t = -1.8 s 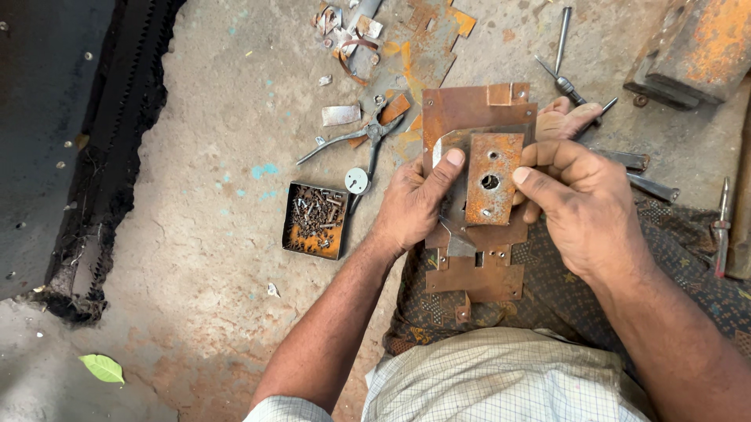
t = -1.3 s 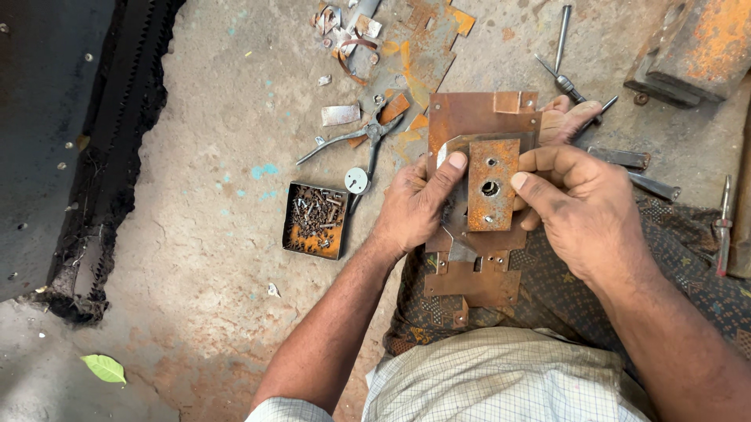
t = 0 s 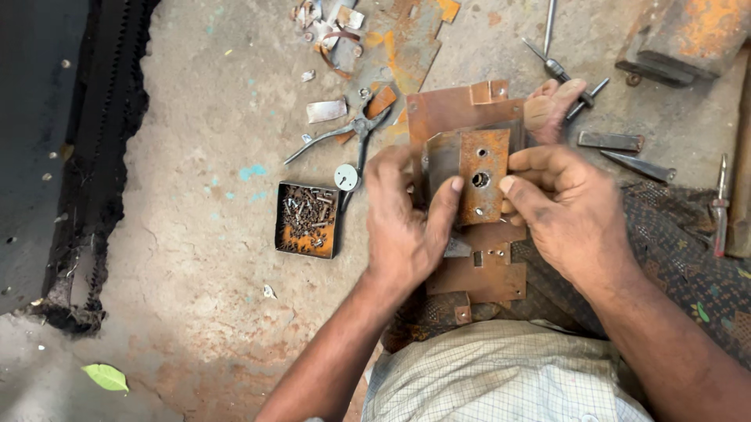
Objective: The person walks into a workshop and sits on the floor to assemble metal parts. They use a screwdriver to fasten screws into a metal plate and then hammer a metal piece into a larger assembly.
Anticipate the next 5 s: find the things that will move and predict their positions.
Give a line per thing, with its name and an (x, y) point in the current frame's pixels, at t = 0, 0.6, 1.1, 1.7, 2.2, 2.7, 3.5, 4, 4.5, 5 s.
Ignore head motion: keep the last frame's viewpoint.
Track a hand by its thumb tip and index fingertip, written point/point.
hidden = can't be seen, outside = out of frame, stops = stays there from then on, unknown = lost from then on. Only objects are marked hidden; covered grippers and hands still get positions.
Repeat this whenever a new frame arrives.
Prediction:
small rusty rectangular plate with holes: (482, 177) (475, 176) (472, 178) (474, 178) (474, 181) (470, 183) (470, 184) (477, 197) (473, 200) (475, 193)
left hand: (454, 183)/(419, 149) (455, 194)/(448, 198) (452, 192)/(445, 203) (455, 195)/(448, 202) (457, 198)/(433, 186) (452, 195)/(426, 173) (451, 166)/(428, 146) (457, 184)/(429, 164) (456, 208)/(426, 165) (460, 216)/(422, 169)
right hand: (508, 182)/(509, 166) (502, 188)/(505, 160) (496, 193)/(501, 161) (497, 193)/(501, 159) (494, 196)/(494, 157) (484, 204)/(480, 169) (484, 216)/(485, 146) (493, 235)/(492, 173) (487, 235)/(484, 166) (489, 244)/(495, 161)

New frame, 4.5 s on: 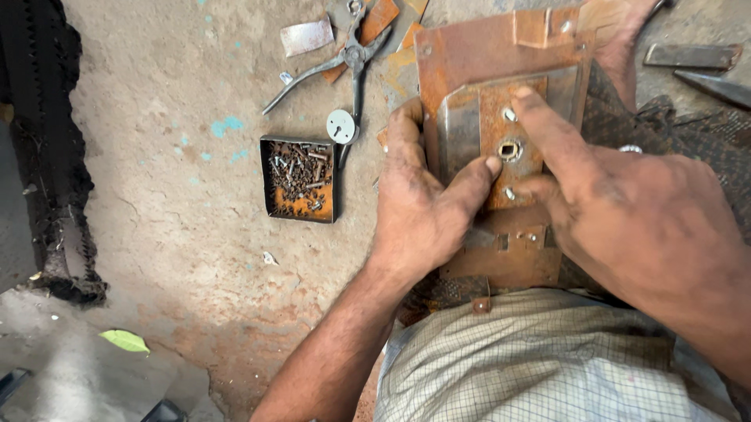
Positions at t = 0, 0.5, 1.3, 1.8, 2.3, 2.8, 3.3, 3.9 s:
rusty metal lock assembly: (499, 158) (504, 153) (498, 153) (497, 155) (502, 153) (519, 139) (501, 113) (500, 84)
small rusty rectangular plate with holes: (512, 147) (514, 135) (506, 136) (507, 137) (511, 136) (533, 131) (502, 106) (515, 81)
left hand: (491, 160)/(447, 99) (495, 172)/(442, 106) (475, 178)/(418, 105) (480, 146)/(451, 120) (482, 148)/(458, 125) (496, 165)/(500, 124) (487, 114)/(454, 53) (498, 108)/(449, 22)
right hand: (528, 190)/(531, 97) (529, 201)/(544, 87) (513, 207)/(541, 95) (514, 210)/(531, 100) (515, 208)/(570, 93) (518, 236)/(609, 122) (515, 269)/(592, 210) (579, 224)/(674, 151)

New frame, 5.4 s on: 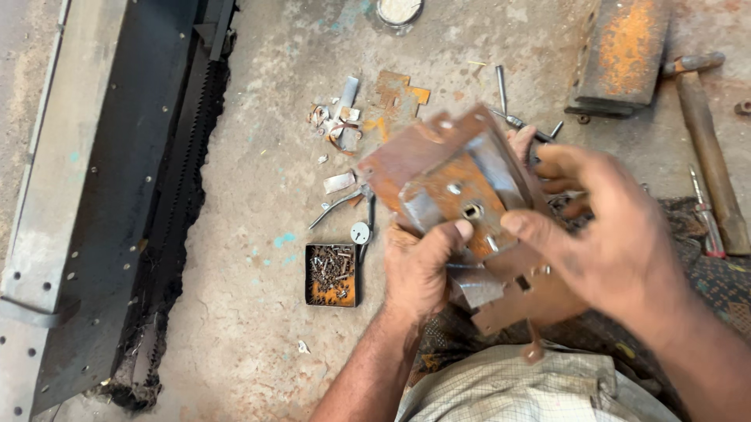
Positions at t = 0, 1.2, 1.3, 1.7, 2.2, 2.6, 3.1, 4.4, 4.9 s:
rusty metal lock assembly: (472, 220) (466, 212) (457, 213) (459, 203) (463, 192) (446, 185) (467, 194) (476, 199) (461, 202)
small rusty rectangular plate with holes: (468, 210) (469, 204) (456, 200) (464, 192) (469, 173) (464, 173) (478, 186) (487, 193) (468, 195)
left hand: (464, 227)/(456, 196) (453, 199)/(451, 188) (446, 197)/(444, 180) (416, 206)/(426, 179) (350, 193)/(466, 111) (340, 200)/(444, 104) (363, 208)/(481, 114) (393, 191)/(484, 125) (366, 188)/(423, 143)
right hand: (507, 224)/(537, 172) (480, 291)/(506, 258) (492, 279)/(517, 241) (512, 264)/(529, 221) (528, 251)/(540, 207) (499, 253)/(514, 219) (512, 254)/(527, 217) (482, 277)/(554, 186) (498, 269)/(547, 195)

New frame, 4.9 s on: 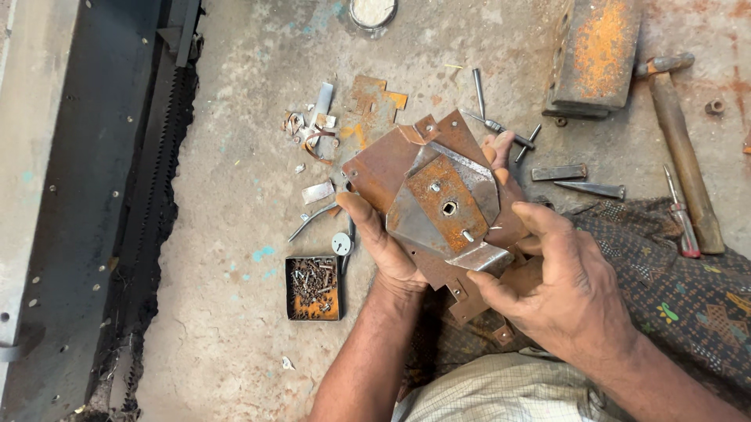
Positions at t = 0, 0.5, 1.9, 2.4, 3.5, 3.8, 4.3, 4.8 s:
rusty metal lock assembly: (440, 215) (440, 210) (464, 231) (503, 238) (464, 241) (465, 241) (469, 250) (452, 250)
small rusty rectangular plate with holes: (447, 206) (445, 202) (486, 224) (517, 237) (485, 238) (486, 237) (490, 249) (474, 248)
left hand: (342, 204)/(400, 153) (334, 211)/(392, 149) (399, 231)/(483, 145) (471, 304)/(517, 187) (440, 272)/(503, 153) (433, 279)/(505, 162) (454, 291)/(501, 169) (427, 277)/(479, 189)
right hand: (480, 282)/(526, 207) (482, 278)/(520, 235) (476, 257)/(514, 188) (505, 268)/(527, 213) (482, 283)/(500, 239) (481, 281)/(510, 227) (484, 287)/(516, 228) (474, 288)/(498, 237)

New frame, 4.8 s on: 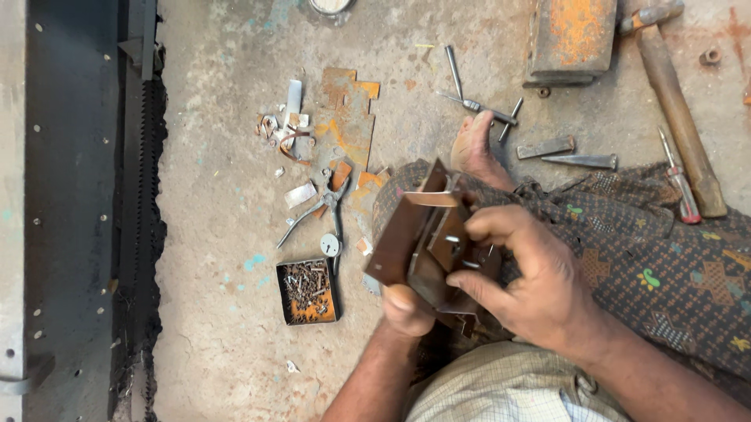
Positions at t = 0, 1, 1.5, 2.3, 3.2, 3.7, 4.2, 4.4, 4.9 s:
rusty metal lock assembly: (428, 249) (417, 258) (436, 265) (439, 262) (433, 260) (433, 260) (437, 255) stops
small rusty rectangular plate with holes: (451, 244) (416, 253) (435, 254) (440, 251) (435, 252) (436, 250) (442, 251) stops
slim steel flat-tipped tool: (454, 71) (495, 53) (487, 201) (474, 221) (503, 235) (483, 245) (483, 246) (478, 257) (479, 254)
left hand: (391, 288)/(451, 181) (374, 228)/(383, 220) (394, 230)/(399, 221) (402, 223)/(410, 217) (399, 225)/(404, 218) (400, 226)/(401, 219) (405, 224)/(406, 218) (407, 224)/(409, 227) (411, 228)/(411, 219)
right hand: (459, 283)/(477, 228) (503, 68)/(507, 54) (517, 212)/(513, 198) (491, 231)/(494, 221) (525, 240)/(523, 232) (497, 258)/(500, 252) (504, 260)/(507, 245) (495, 276)/(507, 285) (490, 278)/(502, 268)

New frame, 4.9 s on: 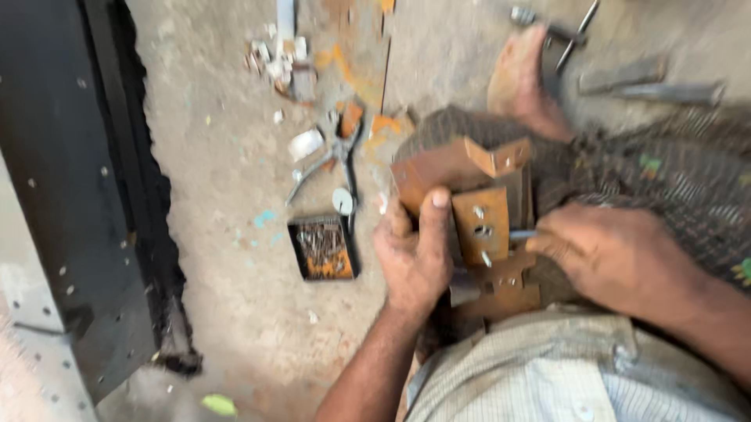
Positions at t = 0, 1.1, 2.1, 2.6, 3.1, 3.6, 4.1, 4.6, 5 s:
small rusty rectangular plate with holes: (482, 229) (489, 216) (476, 217) (471, 213) (472, 214) (472, 221) (475, 216) (472, 198) (468, 205)
slim steel flat-tipped tool: (524, 234) (629, 198) (497, 161) (547, 224) (522, 223) (520, 237) (513, 238) (500, 233) (528, 183)
left hand: (439, 198)/(439, 182) (446, 176)/(439, 175) (443, 181)/(436, 169) (438, 178)/(433, 170) (430, 179)/(429, 176) (428, 177)/(433, 179) (430, 179)/(429, 177) (491, 207)/(452, 156) (484, 204)/(449, 156)
right hand: (531, 249)/(545, 236) (619, 216)/(614, 214) (507, 177)/(524, 165) (572, 242)/(577, 225) (524, 233)/(534, 222) (532, 250)/(553, 252) (525, 261)/(540, 251) (513, 249)/(522, 237) (544, 196)/(547, 193)

